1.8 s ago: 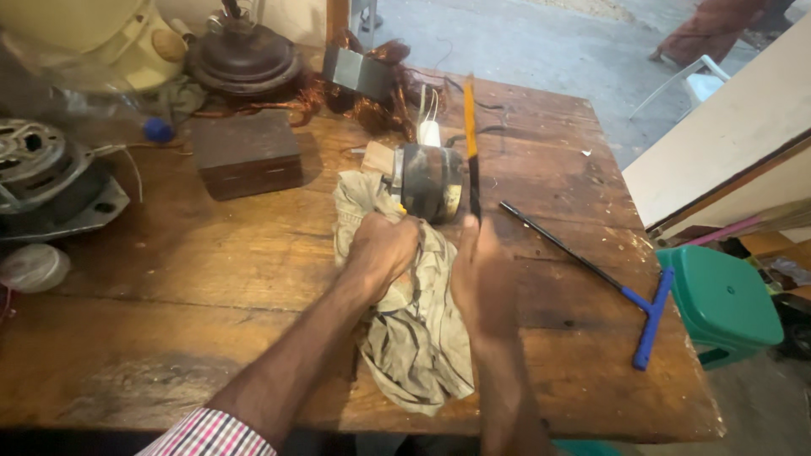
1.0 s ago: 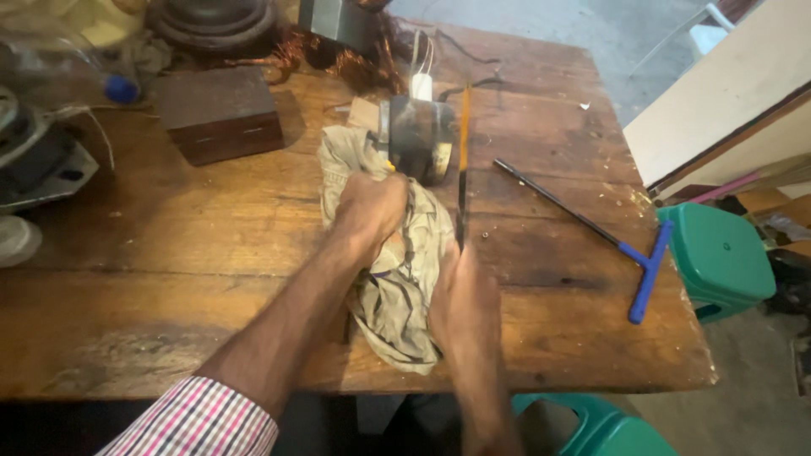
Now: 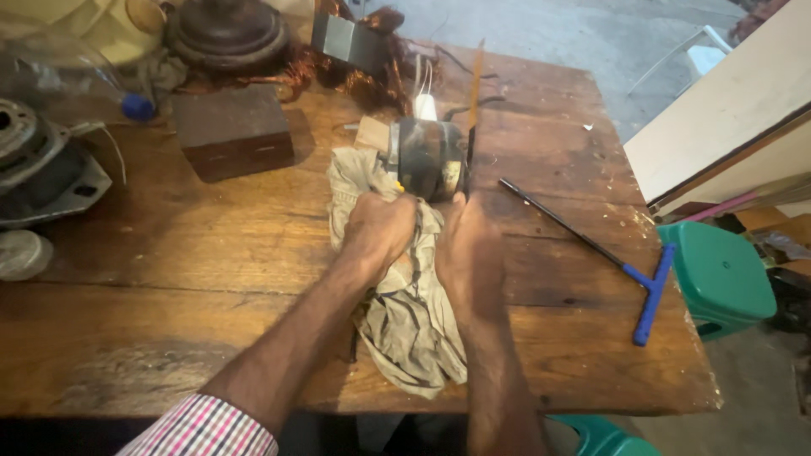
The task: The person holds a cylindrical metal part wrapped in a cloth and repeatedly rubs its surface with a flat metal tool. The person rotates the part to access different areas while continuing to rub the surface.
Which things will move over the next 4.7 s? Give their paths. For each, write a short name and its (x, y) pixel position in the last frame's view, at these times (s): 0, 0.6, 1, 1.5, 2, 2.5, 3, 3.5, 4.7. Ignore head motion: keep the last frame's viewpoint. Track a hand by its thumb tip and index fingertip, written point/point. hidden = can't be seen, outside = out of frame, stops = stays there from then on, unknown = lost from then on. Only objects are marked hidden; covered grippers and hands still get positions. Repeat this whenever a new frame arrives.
orange and black hacksaw blade: (473, 128) (471, 219) (502, 194) (477, 140) (472, 130) (470, 157) (469, 206) (476, 229) (560, 224)
right hand: (458, 199)/(459, 216) (461, 298)/(454, 316) (478, 269)/(476, 264) (475, 204)/(463, 221) (467, 197)/(462, 211) (457, 221)/(461, 241) (459, 265)/(460, 278) (475, 304)/(455, 331) (519, 293)/(498, 290)

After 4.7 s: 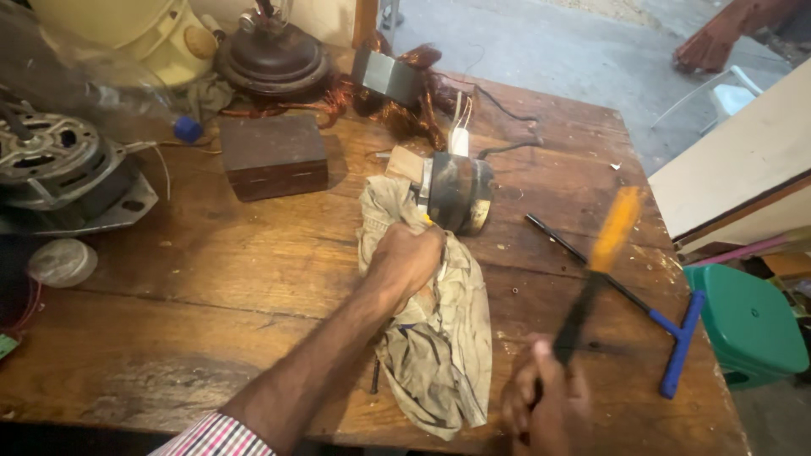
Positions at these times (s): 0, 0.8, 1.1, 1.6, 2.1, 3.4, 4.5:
orange and black hacksaw blade: (596, 274) (504, 154) (500, 154) (499, 184) (505, 284) (509, 173) (507, 176)
right hand: (549, 343)/(525, 336) (501, 220)/(489, 230) (495, 218)/(488, 234) (483, 254)/(482, 272) (499, 378)/(488, 384) (504, 241)/(493, 256) (490, 248)/(488, 268)

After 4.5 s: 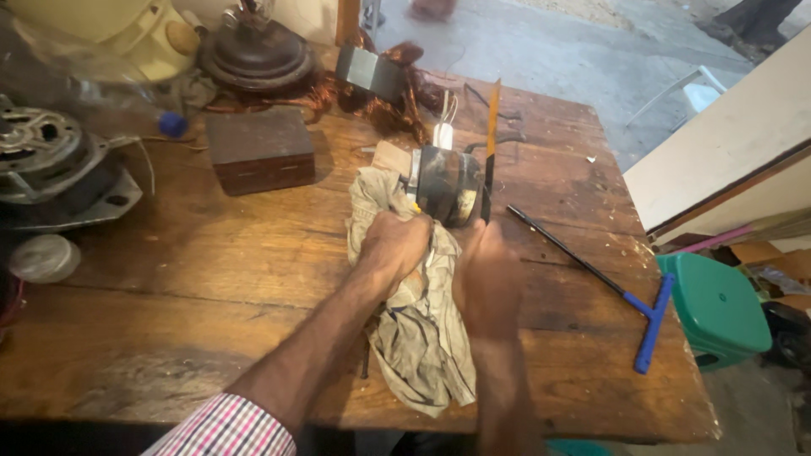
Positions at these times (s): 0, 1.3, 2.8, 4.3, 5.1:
orange and black hacksaw blade: (490, 156) (491, 164) (490, 218) (525, 239) (521, 239)
small cylindrical electric motor with white capacitor: (446, 185) (448, 186) (451, 192) (480, 207) (478, 207)
yellow-handled pliers: (412, 199) (413, 201) (417, 203) (441, 223) hidden
left hand: (425, 220)/(413, 234) (425, 219)/(411, 235) (426, 225)/(408, 233) (451, 245)/(428, 251) (452, 252)/(434, 259)
right hand: (476, 224)/(474, 244) (495, 228)/(489, 234) (481, 292)/(482, 307) (504, 318)/(491, 309) (497, 321)/(489, 308)

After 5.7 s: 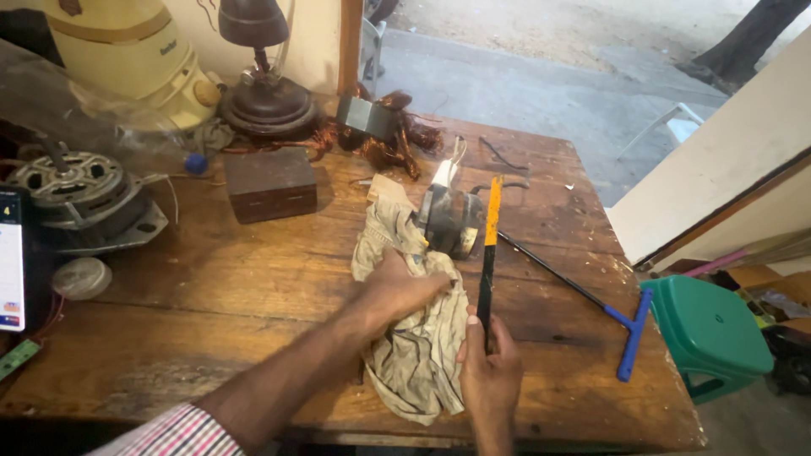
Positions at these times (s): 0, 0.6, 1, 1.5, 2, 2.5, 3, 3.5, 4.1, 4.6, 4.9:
orange and black hacksaw blade: (490, 248) (501, 250) (503, 245) (497, 244) (496, 243) (464, 242) (495, 221) (451, 181) (446, 180) (447, 184) (446, 189)
beige cloth rag: (411, 314) (429, 308) (431, 304) (425, 301) (421, 306) (401, 319) (403, 320) (396, 314) (394, 313) (389, 309) (386, 311)
small cylindrical electric motor with white capacitor: (450, 222) (464, 224) (467, 222) (459, 221) (456, 222) (426, 226) (418, 224) (412, 217) stops
left hand: (443, 281)/(395, 262) (444, 276)/(422, 278) (449, 272)/(423, 272) (440, 276)/(423, 281) (440, 278)/(424, 282) (415, 286)/(404, 285) (412, 281)/(400, 271) (407, 274)/(379, 258) (405, 273)/(384, 264) (406, 270)/(373, 258) (402, 270)/(367, 260)
right hand: (472, 319)/(466, 310) (484, 323)/(478, 311) (483, 318)/(481, 309) (478, 317)/(475, 308) (482, 311)/(471, 309) (462, 315)/(455, 309) (487, 298)/(468, 293) (455, 245)/(449, 255) (436, 248)/(443, 259) (434, 249)/(434, 264) (431, 259)/(432, 273)

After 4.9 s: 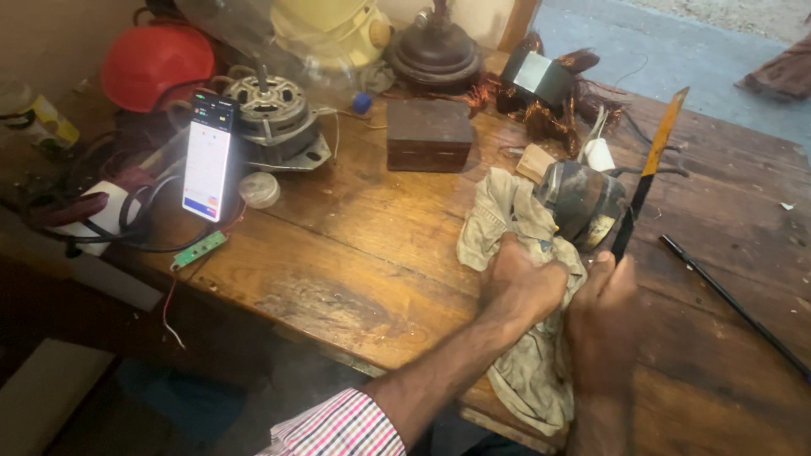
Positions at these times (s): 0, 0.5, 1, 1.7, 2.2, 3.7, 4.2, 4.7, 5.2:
orange and black hacksaw blade: (648, 176) (655, 195) (672, 173) (750, 203) (703, 170) (697, 169) (699, 189) (694, 188) (696, 183)
small cylindrical electric motor with white capacitor: (582, 204) (594, 217) (603, 206) (595, 209) (595, 209) (595, 213) (601, 217) (603, 222) (605, 213)
yellow-handled pliers: hidden (549, 200) (555, 204) (524, 207) (525, 208) (517, 212) (559, 204) (561, 205) hidden
left hand: (558, 262)/(511, 239) (556, 262)/(518, 237) (559, 263)/(534, 238) (539, 268)/(536, 250) (536, 267)/(530, 252) (530, 272)/(536, 261) (546, 266)/(525, 275) (547, 258)/(547, 263) (555, 262)/(550, 253)
right hand: (601, 258)/(592, 275) (611, 281)/(603, 289) (622, 253)/(613, 266) (661, 271)/(660, 263) (651, 269)/(645, 267) (618, 235)/(627, 230) (613, 253)/(638, 238) (619, 251)/(637, 244) (622, 250)/(641, 238)

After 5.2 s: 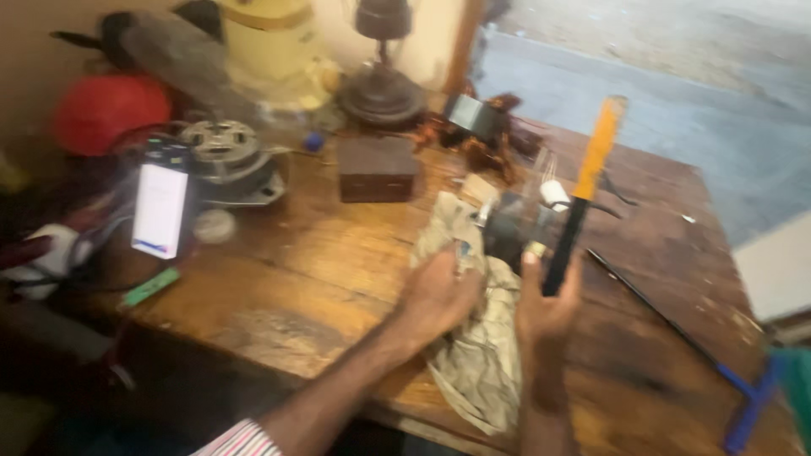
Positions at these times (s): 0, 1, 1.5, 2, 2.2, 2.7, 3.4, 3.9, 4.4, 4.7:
orange and black hacksaw blade: (582, 199) (581, 198) (580, 198) (587, 197) (623, 228) (528, 208) (521, 200) (519, 199) (518, 202) (513, 202)
beige cloth rag: (471, 312) (470, 307) (468, 310) (462, 311) (460, 314) (457, 310) (447, 295) (447, 295) (447, 295) (453, 307)
left hand: (475, 271)/(474, 264) (482, 281)/(458, 233) (477, 293)/(460, 261) (482, 306)/(453, 263) (486, 301)/(468, 273) (449, 331)/(437, 266) (203, 217)/(143, 182) (205, 208)/(140, 182) (316, 271)/(295, 238) (478, 335)/(450, 288)
right hand: (532, 258)/(548, 247) (532, 254)/(546, 246) (533, 254)/(548, 245) (535, 258)/(562, 249) (521, 268)/(546, 260) (484, 276)/(496, 269) (479, 266)/(482, 266) (480, 266)/(481, 267) (478, 266)/(478, 270) (479, 269)/(476, 274)

